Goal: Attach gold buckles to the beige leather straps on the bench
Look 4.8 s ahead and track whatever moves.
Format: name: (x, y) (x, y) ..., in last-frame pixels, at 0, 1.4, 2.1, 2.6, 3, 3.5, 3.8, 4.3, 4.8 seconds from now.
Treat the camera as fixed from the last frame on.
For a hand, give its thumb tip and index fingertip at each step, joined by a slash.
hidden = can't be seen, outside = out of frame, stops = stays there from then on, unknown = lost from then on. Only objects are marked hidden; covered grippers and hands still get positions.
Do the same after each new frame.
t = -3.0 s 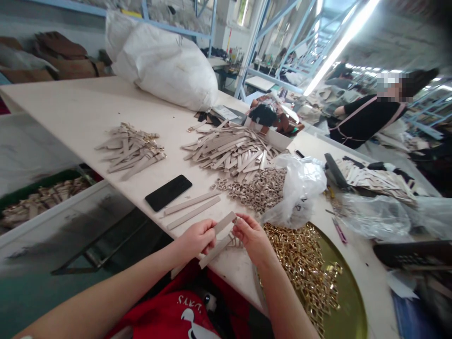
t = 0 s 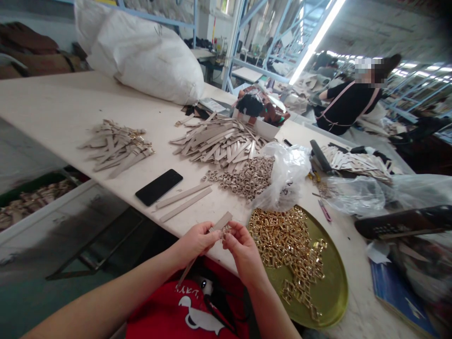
beige leather strap: (206, 237) (214, 245) (224, 251) (218, 236) (205, 216) (206, 228) (208, 244) (205, 239) (209, 236)
gold buckle: (225, 232) (218, 245) (219, 246) hidden hidden hidden hidden (208, 234) (217, 237)
small beige keeper loop: hidden hidden hidden (248, 200) (235, 196) (223, 220) (219, 235) (215, 234) hidden
left hand: (224, 233)/(221, 238) (221, 244)/(217, 249) (228, 257)/(215, 257) (224, 235)/(218, 242) (216, 214)/(213, 221) (214, 222)/(212, 229) (218, 237)/(212, 245) (211, 240)/(215, 229) (215, 236)/(211, 236)
right hand: (227, 235)/(228, 225) (227, 238)/(223, 242) (222, 252)/(227, 255) (246, 204)/(243, 201) (235, 197)/(235, 198) (228, 219)/(222, 223) (223, 235)/(224, 233) (223, 240)/(224, 228) (220, 236)/(216, 238)

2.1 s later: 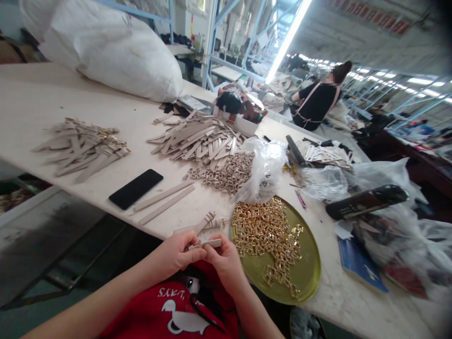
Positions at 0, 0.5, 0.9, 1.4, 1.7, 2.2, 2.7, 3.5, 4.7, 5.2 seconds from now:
beige leather strap: (201, 245) (197, 230) (186, 218) (187, 223) (190, 235) (187, 232) (191, 235) (191, 253) (187, 221) (185, 216)
beige leather strap: (167, 205) (167, 205) (167, 205) (167, 205) (167, 205) (167, 205) (167, 205) (167, 205) (167, 205) (176, 198)
gold buckle: (200, 242) hidden hidden hidden hidden (188, 231) (198, 234) (210, 243) (198, 219) (204, 210)
small beige keeper loop: hidden (228, 195) (216, 193) (203, 216) (199, 231) (195, 230) hidden hidden hidden hidden
left hand: (208, 251)/(196, 253) (203, 231)/(199, 238) (197, 210)/(194, 218) (194, 218)/(192, 226) (198, 233)/(193, 242) (191, 237)/(195, 226) (196, 233)/(192, 233) (199, 258)/(198, 254) (195, 224)/(198, 215) (178, 199)/(178, 199)
right hand: (203, 247)/(208, 249) (227, 199)/(224, 196) (216, 193)/(216, 194) (207, 214)/(202, 219) (203, 231)/(204, 228) (203, 235)/(204, 224) (200, 231)/(197, 235) (203, 246)/(205, 242) (202, 217)/(197, 217) (207, 203)/(206, 203)

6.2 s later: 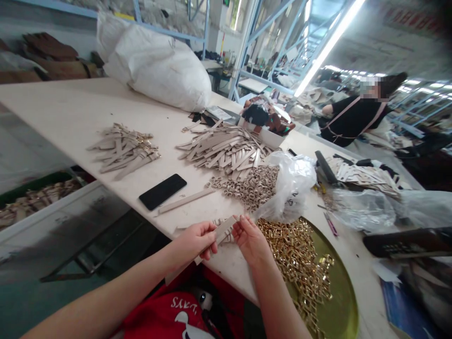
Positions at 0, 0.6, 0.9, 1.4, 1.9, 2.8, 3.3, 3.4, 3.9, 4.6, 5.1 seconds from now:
beige leather strap: (206, 243) (216, 252) (215, 254) (220, 237) (225, 248) (220, 253) (220, 248) (221, 249) (222, 261) (217, 263) (219, 265)
gold buckle: hidden hidden hidden (263, 231) (249, 237) (229, 248) (227, 246) (228, 249) (225, 258) (220, 261) (223, 258)
left hand: (220, 234)/(222, 236) (221, 254)/(215, 266) (222, 256)/(216, 267) (227, 235)/(224, 245) (231, 247)/(227, 257) (229, 253)/(223, 258) (229, 249)/(224, 255) (228, 250)/(223, 256) (228, 261)/(219, 265) (223, 268)/(213, 269) (226, 267)/(218, 265)
right hand: (241, 218)/(242, 217) (240, 243)/(240, 238) (237, 247)/(238, 243) (261, 231)/(260, 228) (252, 240)/(255, 242) (233, 250)/(233, 244) (234, 246)/(230, 247) (237, 246)/(230, 248) (228, 265)/(229, 256) (227, 265)/(227, 265) (228, 286)/(223, 275)

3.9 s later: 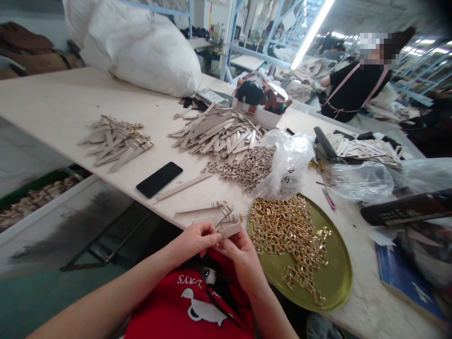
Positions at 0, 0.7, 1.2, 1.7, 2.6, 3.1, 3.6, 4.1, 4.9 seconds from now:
beige leather strap: (218, 236) (213, 239) (215, 240) (218, 237) (209, 240) (204, 247) (215, 240) stops
left hand: (223, 236)/(215, 241) (219, 242)/(209, 244) (221, 241)/(214, 240) (224, 239)/(218, 245) (217, 235)/(213, 240) (218, 233)/(216, 239) (223, 233)/(223, 239) (221, 231)/(217, 235) (225, 233)/(224, 233)
right hand: (223, 239)/(224, 232) (222, 240)/(223, 239) (225, 257)/(218, 247) (232, 232)/(227, 234) (221, 243)/(220, 241) (223, 238)/(220, 237) (228, 237)/(226, 239) (228, 236)/(223, 235) (231, 229)/(229, 229)

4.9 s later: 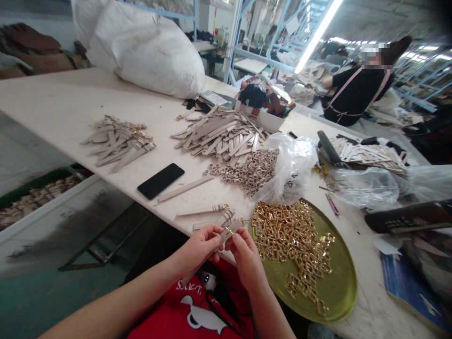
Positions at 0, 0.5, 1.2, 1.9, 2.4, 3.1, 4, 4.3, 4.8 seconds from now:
beige leather strap: (215, 243) (217, 239) (204, 241) (199, 255) (206, 250) (212, 236) (214, 243) (215, 246) (216, 240)
gold buckle: (228, 232) (230, 235) (225, 231) (224, 230) (232, 236) (227, 230) (231, 237) (224, 242) (219, 235)
left hand: (227, 238)/(226, 238) (225, 238)/(227, 237) (228, 234)/(223, 237) (224, 230)/(221, 236) (227, 235)/(223, 242) (222, 226)/(219, 238) (217, 245)/(223, 250) (221, 247)/(221, 251) (223, 240)/(218, 247)
right hand: (234, 234)/(231, 234) (232, 236)/(234, 230) (229, 234)/(228, 225) (228, 231)/(226, 227) (232, 235)/(233, 233) (230, 230)/(230, 224) (234, 234)/(233, 226) (231, 239)/(227, 233) (225, 239)/(225, 241)

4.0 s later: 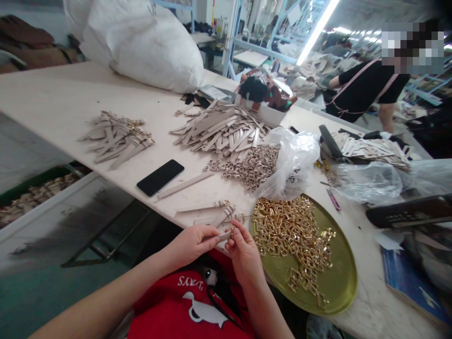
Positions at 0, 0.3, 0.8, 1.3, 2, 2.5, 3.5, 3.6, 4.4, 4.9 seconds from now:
beige leather strap: (214, 239) (216, 241) (216, 236) (217, 238) (218, 248) (211, 241) (210, 221) (210, 223) (205, 227) (210, 220)
gold buckle: (232, 233) (225, 237) (219, 231) (222, 234) (217, 244) hidden hidden hidden hidden (211, 217)
left hand: (218, 241)/(224, 246) (221, 243)/(222, 247) (223, 236)/(219, 243) (225, 234)/(216, 240) (224, 253)/(227, 237) (220, 241)/(220, 242) (217, 219)/(217, 225) (216, 221)/(217, 227) (214, 225)/(211, 235) (215, 224)/(220, 215)
right hand: (235, 230)/(233, 222) (231, 235)/(227, 229) (225, 234)/(226, 237) (225, 243)/(221, 235) (229, 254)/(224, 256) (269, 223)/(265, 223) (239, 185)/(238, 186) (238, 187)/(237, 188) (217, 222)/(217, 217) (228, 215)/(221, 222)

